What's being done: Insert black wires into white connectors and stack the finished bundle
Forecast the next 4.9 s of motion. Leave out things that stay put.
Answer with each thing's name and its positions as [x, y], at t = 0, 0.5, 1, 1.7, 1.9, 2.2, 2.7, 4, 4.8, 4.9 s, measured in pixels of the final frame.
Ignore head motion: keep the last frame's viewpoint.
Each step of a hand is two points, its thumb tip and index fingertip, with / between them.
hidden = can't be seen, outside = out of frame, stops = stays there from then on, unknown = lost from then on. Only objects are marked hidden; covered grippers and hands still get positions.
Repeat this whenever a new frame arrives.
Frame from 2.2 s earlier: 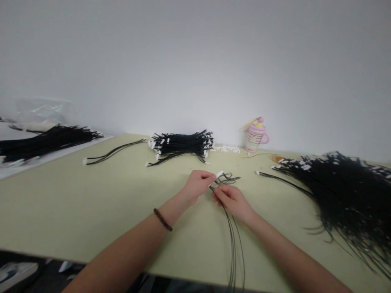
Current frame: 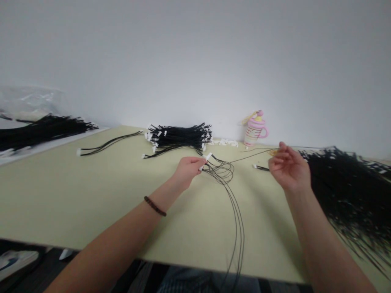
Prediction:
black wire harness with white connectors: [219, 172] [219, 176] [219, 178] [219, 179] stops
left hand: [208, 160]/[208, 163] [211, 161]/[211, 165] [214, 163]/[214, 167] [216, 164]/[215, 168] [216, 164]/[215, 168] [215, 164]/[215, 168] [215, 164]/[216, 167] [215, 164]/[215, 168] [218, 166]/[218, 170] [219, 167]/[219, 172]
right hand: [285, 148]/[282, 145] [227, 170]/[224, 171] [220, 174]/[219, 181] [223, 174]/[221, 177] stops

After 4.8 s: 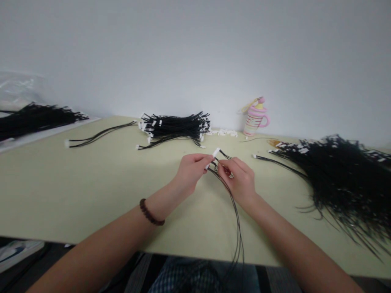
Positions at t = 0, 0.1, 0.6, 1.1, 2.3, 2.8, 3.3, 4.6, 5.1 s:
black wire harness with white connectors: [218, 171] [218, 172] [219, 172] [217, 158] [214, 156] [215, 157] [215, 155] [214, 156] [219, 162]
left hand: [216, 156]/[216, 160] [217, 157]/[217, 162] [218, 158]/[218, 164] [205, 143]/[205, 144] [196, 140]/[198, 142] [202, 142]/[203, 144] [197, 137]/[198, 139] [199, 138]/[200, 140] [208, 145]/[209, 147]
right hand: [221, 166]/[218, 168] [221, 166]/[219, 168] [222, 166]/[219, 167] [223, 166]/[222, 166] [227, 160]/[225, 166] [235, 155]/[238, 156] [231, 154]/[228, 163] [243, 158]/[229, 156] [245, 158]/[243, 145]

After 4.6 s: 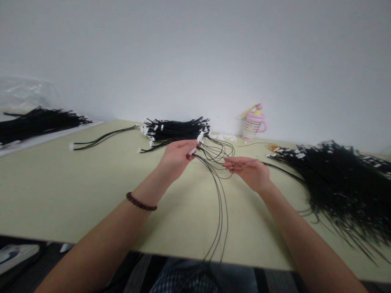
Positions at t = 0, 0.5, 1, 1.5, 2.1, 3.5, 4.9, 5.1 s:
black wire harness with white connectors: [214, 160] [218, 165] [216, 165] [210, 161] [214, 161] [218, 180] [217, 167] [217, 166]
left hand: [200, 143]/[200, 144] [208, 150]/[209, 152] [207, 148]/[207, 151] [200, 145]/[200, 146] [200, 146]/[200, 147] [217, 172]/[215, 178] [208, 156]/[208, 159] [206, 155]/[207, 158]
right hand: [242, 162]/[228, 160] [244, 162]/[241, 149] [225, 172]/[226, 170] [219, 186]/[213, 179] [221, 164]/[223, 170] [224, 171]/[227, 173] [273, 146]/[270, 146] [291, 139]/[290, 137]

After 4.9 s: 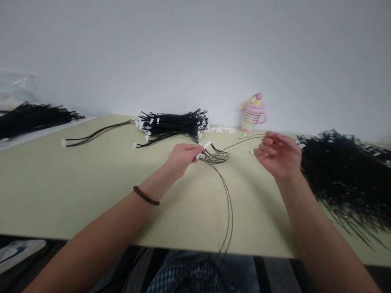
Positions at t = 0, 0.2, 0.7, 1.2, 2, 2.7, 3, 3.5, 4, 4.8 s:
black wire harness with white connectors: [215, 160] [215, 159] [214, 162] [213, 163] [214, 163] [213, 164] [213, 163] [215, 169] [216, 172] [215, 173]
left hand: [205, 149]/[206, 151] [204, 148]/[204, 151] [206, 148]/[207, 150] [206, 147]/[207, 150] [207, 147]/[207, 150] [209, 148]/[209, 150] [209, 148]/[209, 151] [214, 152]/[214, 156] [215, 157]/[216, 161] [214, 159]/[216, 164]
right hand: [273, 136]/[271, 136] [293, 128]/[292, 127] [221, 160]/[219, 164] [220, 162]/[220, 168] [220, 162]/[220, 168] [219, 164]/[217, 171] [220, 163]/[218, 171] [217, 163]/[215, 170] [219, 163]/[218, 170] [217, 164]/[217, 172]

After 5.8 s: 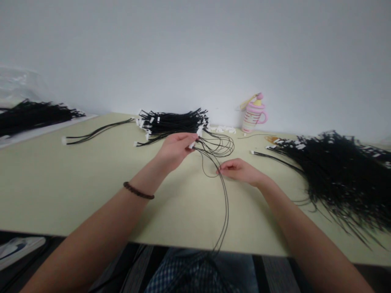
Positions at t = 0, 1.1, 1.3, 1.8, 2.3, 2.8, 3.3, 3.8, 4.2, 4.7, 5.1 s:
black wire harness with white connectors: [213, 152] [212, 165] [212, 164] [212, 164] [211, 159] [208, 154] [211, 157] [212, 161] stops
left hand: [202, 138]/[200, 139] [208, 156]/[206, 162] [208, 156]/[206, 161] [209, 155]/[207, 158] [204, 145]/[202, 150] [200, 141]/[197, 145] [203, 142]/[201, 147] [207, 145]/[206, 149] stops
right hand: [219, 171]/[217, 173] [208, 171]/[211, 181] [206, 170]/[206, 178] [208, 172]/[209, 174] [221, 175]/[218, 169] [266, 142]/[265, 144] [242, 140]/[240, 140] [218, 164]/[218, 170] stops

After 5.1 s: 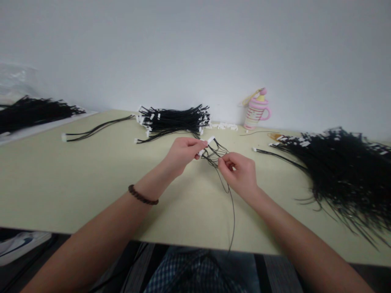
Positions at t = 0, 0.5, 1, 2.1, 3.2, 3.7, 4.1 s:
left hand: [210, 143]/[209, 148] [212, 146]/[211, 151] [214, 149]/[213, 156] stops

